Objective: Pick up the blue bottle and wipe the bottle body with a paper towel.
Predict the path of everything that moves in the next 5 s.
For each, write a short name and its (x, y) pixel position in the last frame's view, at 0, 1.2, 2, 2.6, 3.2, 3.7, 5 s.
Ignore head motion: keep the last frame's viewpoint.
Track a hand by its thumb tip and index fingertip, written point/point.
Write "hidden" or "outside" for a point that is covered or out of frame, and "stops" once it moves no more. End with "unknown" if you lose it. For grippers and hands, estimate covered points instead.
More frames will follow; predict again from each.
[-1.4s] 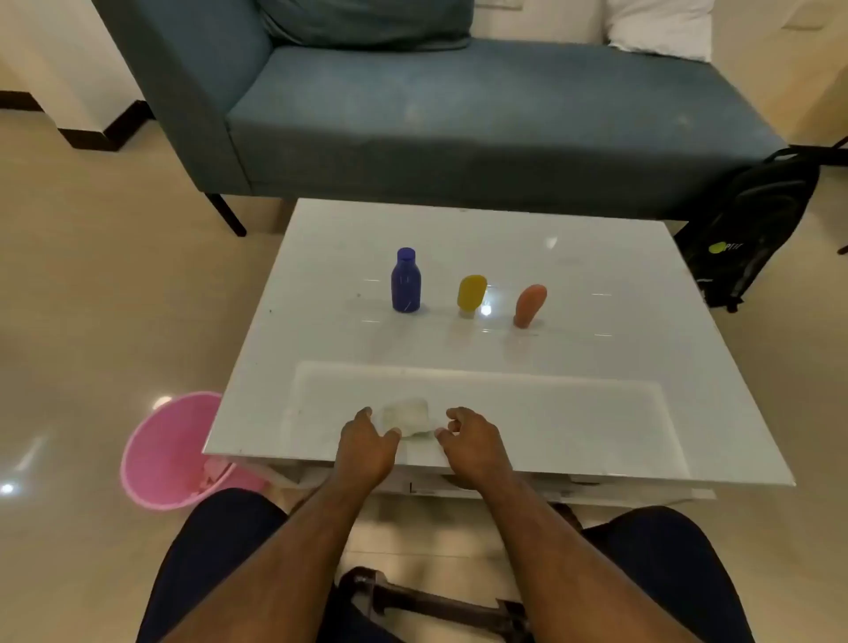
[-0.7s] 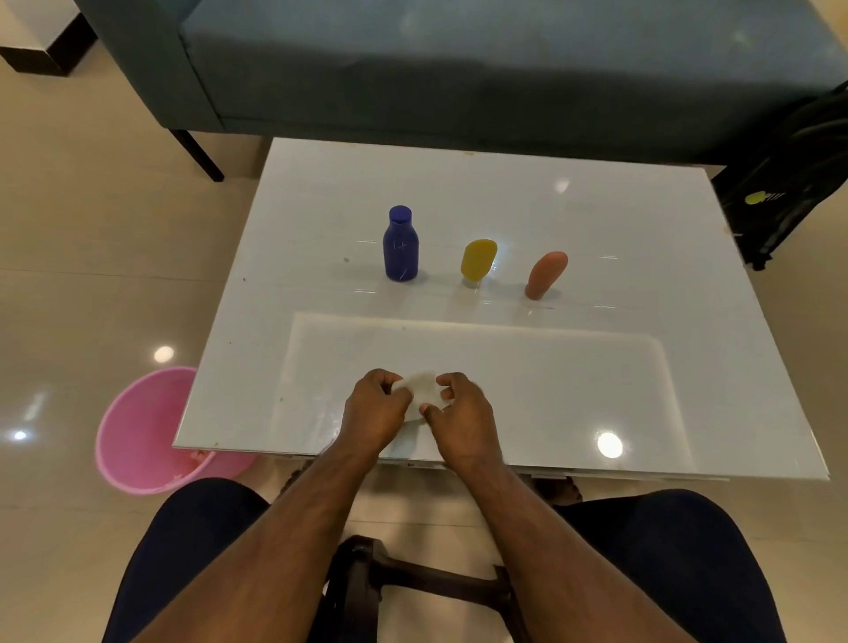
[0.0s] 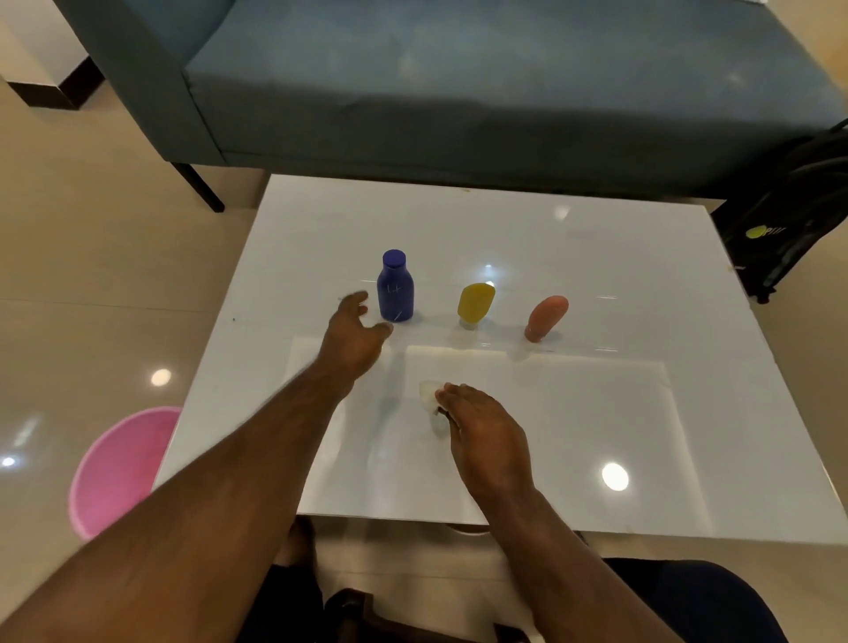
blue bottle: (395, 289) (401, 580) (381, 623) (384, 601) (387, 590) (378, 584) (366, 548)
white paper towel: (432, 395) (447, 544) (375, 578) (390, 542) (380, 550) (369, 577) (331, 607)
left hand: (390, 325)/(364, 295) (388, 549)/(441, 542) (339, 574)/(419, 578) (327, 548)/(414, 558) (316, 544)/(410, 537) (324, 537)/(407, 540) (292, 528)/(394, 508)
right hand: (443, 427)/(445, 396) (494, 583)/(465, 555) (386, 635)/(374, 586) (410, 601)/(389, 534) (411, 620)/(381, 549) (391, 641)/(369, 578) outside/(317, 632)

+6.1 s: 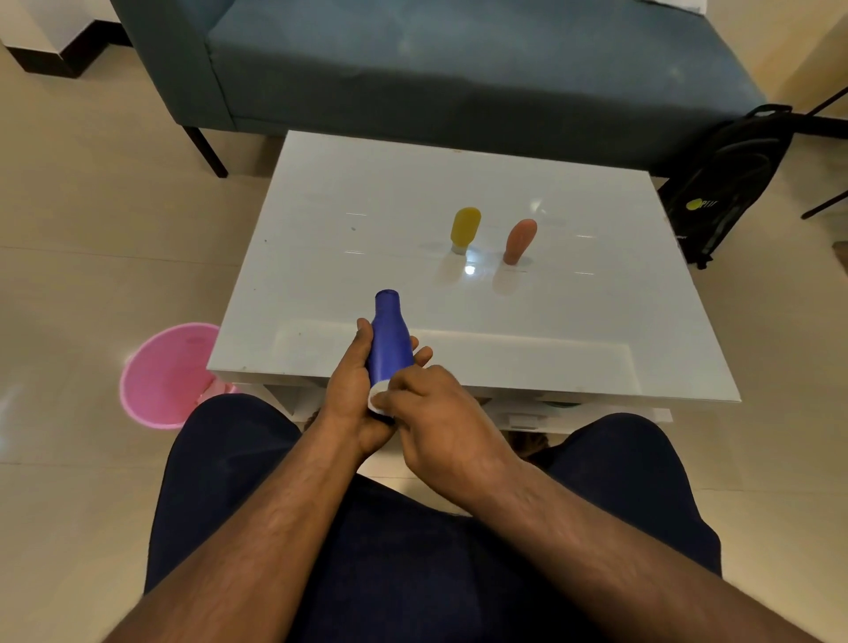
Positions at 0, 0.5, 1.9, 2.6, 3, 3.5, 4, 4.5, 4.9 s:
blue bottle: (390, 354) (385, 356) (403, 365) (399, 353) (400, 356) (405, 362) stops
white paper towel: (379, 396) (394, 383) (405, 321) (387, 358) (395, 352) (412, 321) (411, 302) (410, 305) (408, 309)
left hand: (372, 322)/(415, 342) (363, 323)/(404, 336) (390, 330)/(425, 341) (378, 325)/(426, 339) (388, 326)/(428, 342) (396, 330)/(427, 342) (379, 325)/(425, 342) stops
right hand: (399, 416)/(377, 399) (411, 396)/(390, 380) (415, 332)/(404, 322) (398, 370)/(384, 345) (402, 364)/(391, 343) (413, 331)/(408, 320) (413, 337)/(401, 311) (416, 332)/(405, 302) (413, 327)/(404, 302)

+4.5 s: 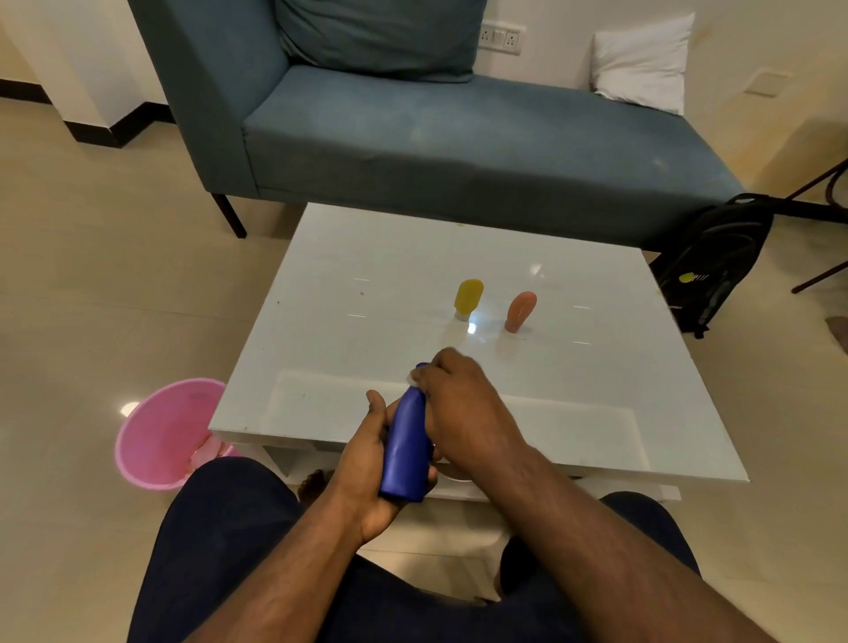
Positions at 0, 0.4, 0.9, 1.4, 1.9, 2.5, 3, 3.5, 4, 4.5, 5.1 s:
blue bottle: (408, 439) (406, 434) (394, 429) (402, 430) (399, 422) (385, 421) (392, 427) (403, 431) (404, 429) (410, 438) (407, 437)
white paper towel: (415, 377) (413, 380) (389, 417) (405, 414) (387, 448) (402, 454) (403, 427) (411, 384) (415, 380) (416, 377) (410, 387)
left hand: (385, 392)/(430, 412) (384, 393)/(428, 410) (368, 392)/(425, 404) (372, 393)/(426, 402) (387, 395)/(425, 412) (367, 396)/(399, 403) (377, 400)/(410, 407) (391, 404)/(413, 412) (392, 401)/(414, 411) (401, 401)/(433, 411) (402, 402)/(429, 414)
right hand: (420, 403)/(410, 373) (418, 398)/(410, 373) (393, 455)/(382, 424) (410, 432)/(399, 410) (395, 483)/(377, 460) (413, 473)/(394, 457) (414, 439)/(399, 429) (421, 394)/(409, 392) (425, 388)/(411, 382) (419, 394)/(409, 385) (414, 397)/(411, 381)

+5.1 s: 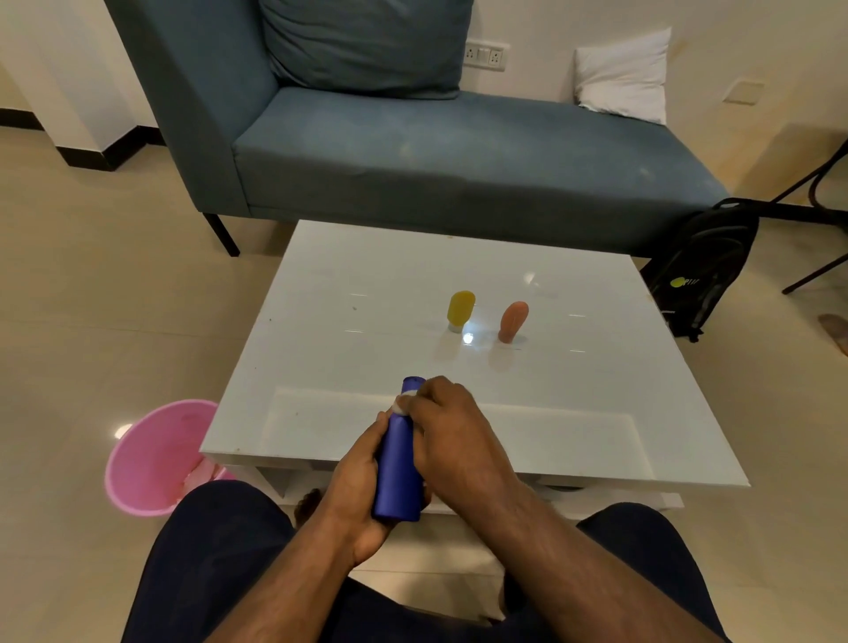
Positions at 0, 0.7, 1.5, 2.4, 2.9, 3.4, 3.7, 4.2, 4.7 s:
blue bottle: (400, 453) (401, 450) (397, 448) (397, 450) (383, 442) (376, 434) (371, 435) (380, 440) (385, 438)
white paper towel: (401, 403) (407, 385) (402, 409) (401, 425) (382, 450) (376, 484) (375, 482) (394, 452) (394, 440)
left hand: (394, 419)/(423, 430) (395, 414)/(421, 431) (387, 415)/(422, 423) (375, 414)/(422, 425) (369, 408)/(417, 429) (357, 407)/(399, 417) (351, 410)/(393, 415) (362, 413)/(399, 421) (371, 413)/(404, 423)
right hand: (406, 413)/(402, 397) (406, 406)/(403, 380) (404, 416)/(400, 406) (403, 438)/(395, 425) (392, 470)/(378, 451) (398, 500)/(376, 483) (395, 514)/(371, 495) (409, 456)/(389, 450) (405, 451)/(388, 443)

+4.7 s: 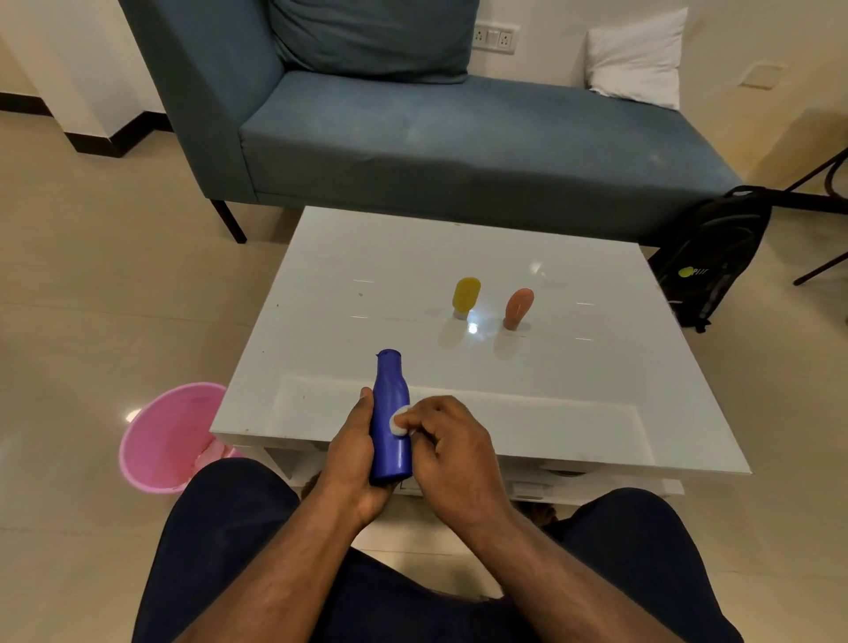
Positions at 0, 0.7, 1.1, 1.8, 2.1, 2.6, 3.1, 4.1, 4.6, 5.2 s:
blue bottle: (390, 419) (386, 423) (402, 428) (402, 427) (409, 430) (410, 429) (411, 431) (397, 430) (392, 432) (390, 428)
white paper towel: (399, 420) (392, 402) (411, 382) (410, 381) (424, 381) (438, 401) (439, 402) (413, 374) (395, 402) (385, 431)
left hand: (376, 394)/(408, 405) (376, 395)/(400, 401) (392, 395)/(408, 398) (401, 398)/(408, 389) (405, 400)/(413, 389) (401, 402)/(416, 389) (402, 403)/(421, 394) (393, 397)/(429, 415) (386, 390)/(429, 407) (378, 394)/(421, 411)
right hand: (410, 430)/(393, 423) (399, 418)/(387, 410) (419, 388)/(407, 384) (416, 381)/(408, 379) (422, 374)/(430, 368) (425, 373)/(429, 369) (427, 374)/(431, 367) (413, 376)/(408, 371) (396, 406)/(391, 397) (386, 450)/(380, 429)

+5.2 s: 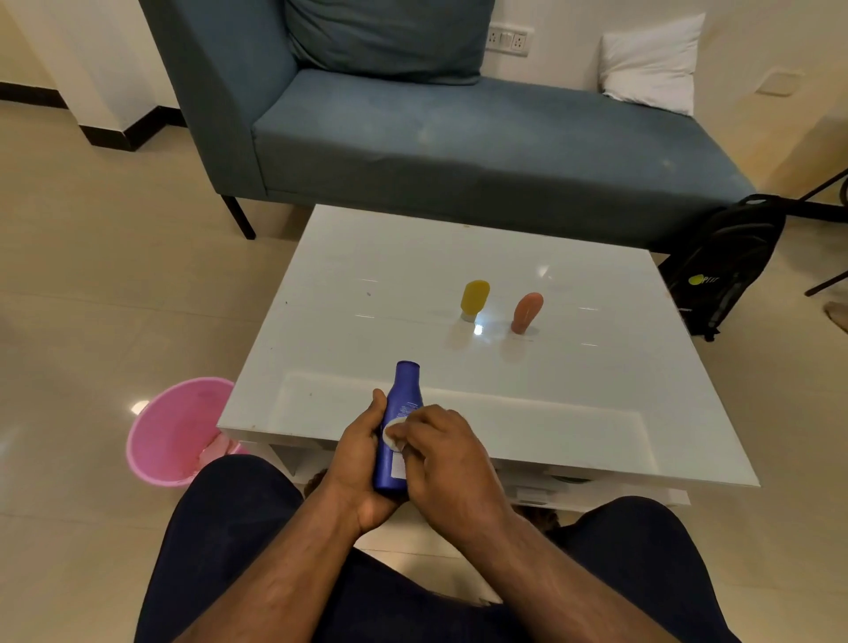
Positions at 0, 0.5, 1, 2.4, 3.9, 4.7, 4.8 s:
blue bottle: (398, 430) (401, 433) (405, 432) (399, 425) (423, 429) (422, 429) (416, 428)
white paper towel: (394, 432) (408, 412) (416, 395) (390, 454) (431, 379) (437, 377) (417, 386)
left hand: (386, 395)/(429, 413) (392, 397)/(429, 413) (397, 399)/(431, 417) (392, 390)/(431, 417) (412, 405)/(435, 407) (435, 426)/(423, 386) (437, 431)/(419, 385)
right hand: (394, 452)/(388, 430) (414, 415)/(407, 405) (417, 399)/(415, 389) (393, 474)/(382, 454) (426, 395)/(426, 378) (434, 389)/(428, 376) (424, 400)/(418, 381)

